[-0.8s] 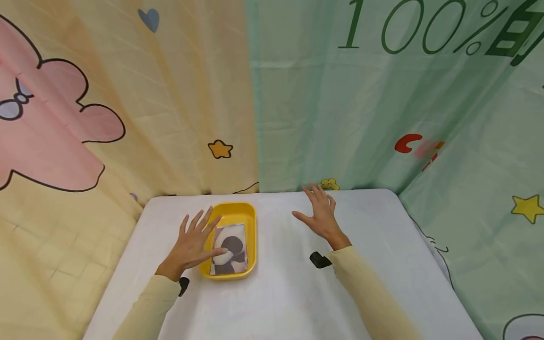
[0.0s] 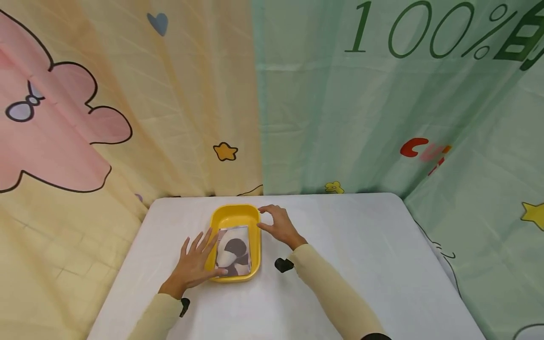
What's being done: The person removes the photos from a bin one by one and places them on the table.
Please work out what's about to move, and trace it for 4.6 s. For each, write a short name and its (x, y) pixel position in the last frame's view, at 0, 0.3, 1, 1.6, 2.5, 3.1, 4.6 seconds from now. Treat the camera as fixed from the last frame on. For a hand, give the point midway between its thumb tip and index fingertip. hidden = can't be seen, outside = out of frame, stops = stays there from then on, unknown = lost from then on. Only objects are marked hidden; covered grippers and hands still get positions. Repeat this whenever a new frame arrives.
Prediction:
right hand: (255, 218) (245, 223) (233, 230) (229, 229) (232, 235) (229, 234) (245, 232)

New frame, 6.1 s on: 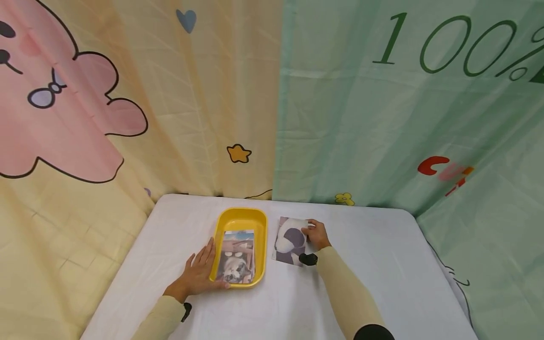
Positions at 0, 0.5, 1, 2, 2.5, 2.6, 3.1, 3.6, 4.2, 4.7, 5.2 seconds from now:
brownish puppy photo: (236, 260) (236, 260) (236, 260) (236, 260) (234, 260) (234, 260) (232, 260) (233, 260) (234, 259) (243, 252) (267, 236)
right hand: (300, 227) (302, 226) (300, 220) (241, 232) (233, 234) (233, 236) (234, 243) (232, 245) (235, 241) (247, 232) (274, 218)

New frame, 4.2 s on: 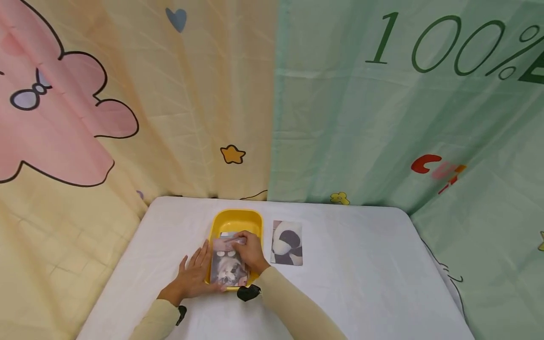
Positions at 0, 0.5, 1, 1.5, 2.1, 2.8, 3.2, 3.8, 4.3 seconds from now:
brownish puppy photo: (230, 262) (239, 255) (263, 237) (307, 236) (320, 246) stops
right hand: (230, 243) (242, 234) (269, 219) (310, 219) (324, 231) (320, 224) (283, 223) (243, 231) (232, 235)

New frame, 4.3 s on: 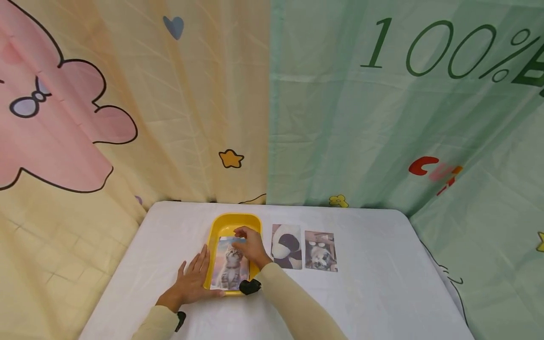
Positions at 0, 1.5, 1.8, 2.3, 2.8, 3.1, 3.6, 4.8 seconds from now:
kitten photo with pastel sky: (230, 263) (228, 266) (228, 265) (230, 263) (242, 255) (260, 248) (307, 254) (359, 265)
right hand: (231, 239) (228, 244) (228, 244) (234, 242) (254, 233) (272, 230) (316, 234) (364, 247)

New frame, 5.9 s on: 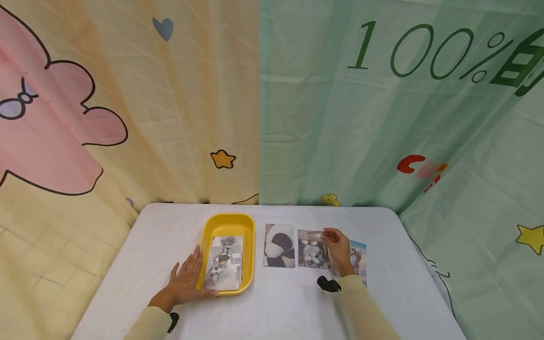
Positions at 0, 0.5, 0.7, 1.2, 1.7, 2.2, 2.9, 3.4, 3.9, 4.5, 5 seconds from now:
gray-and-white cat photo: (225, 263) (225, 263) (225, 263) (225, 263) (225, 263) (218, 264) (217, 267) (217, 266) (224, 257) (270, 263) (277, 291)
right hand: (322, 234) (281, 235) (264, 236) (234, 241) (221, 245) (220, 252) (219, 250) (220, 247) (235, 236) (279, 243) (284, 269)

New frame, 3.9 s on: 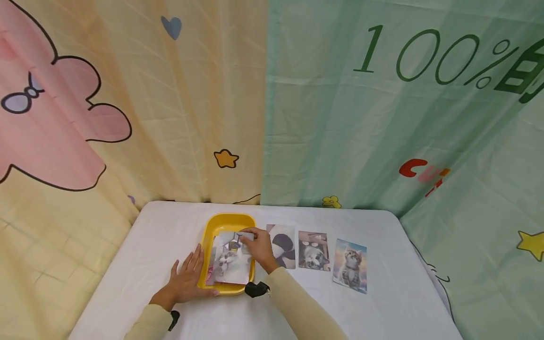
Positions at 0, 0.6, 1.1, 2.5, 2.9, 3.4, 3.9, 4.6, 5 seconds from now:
gray-and-white cat photo: (232, 257) (276, 264) (281, 292) (280, 275) stops
gray photo with pink corner: (211, 274) (211, 274) (211, 274) (211, 274) (211, 274) (211, 274) (222, 255) stops
right hand: (237, 236) (280, 244) (284, 269) (248, 242) (226, 242) (223, 241) (225, 243) stops

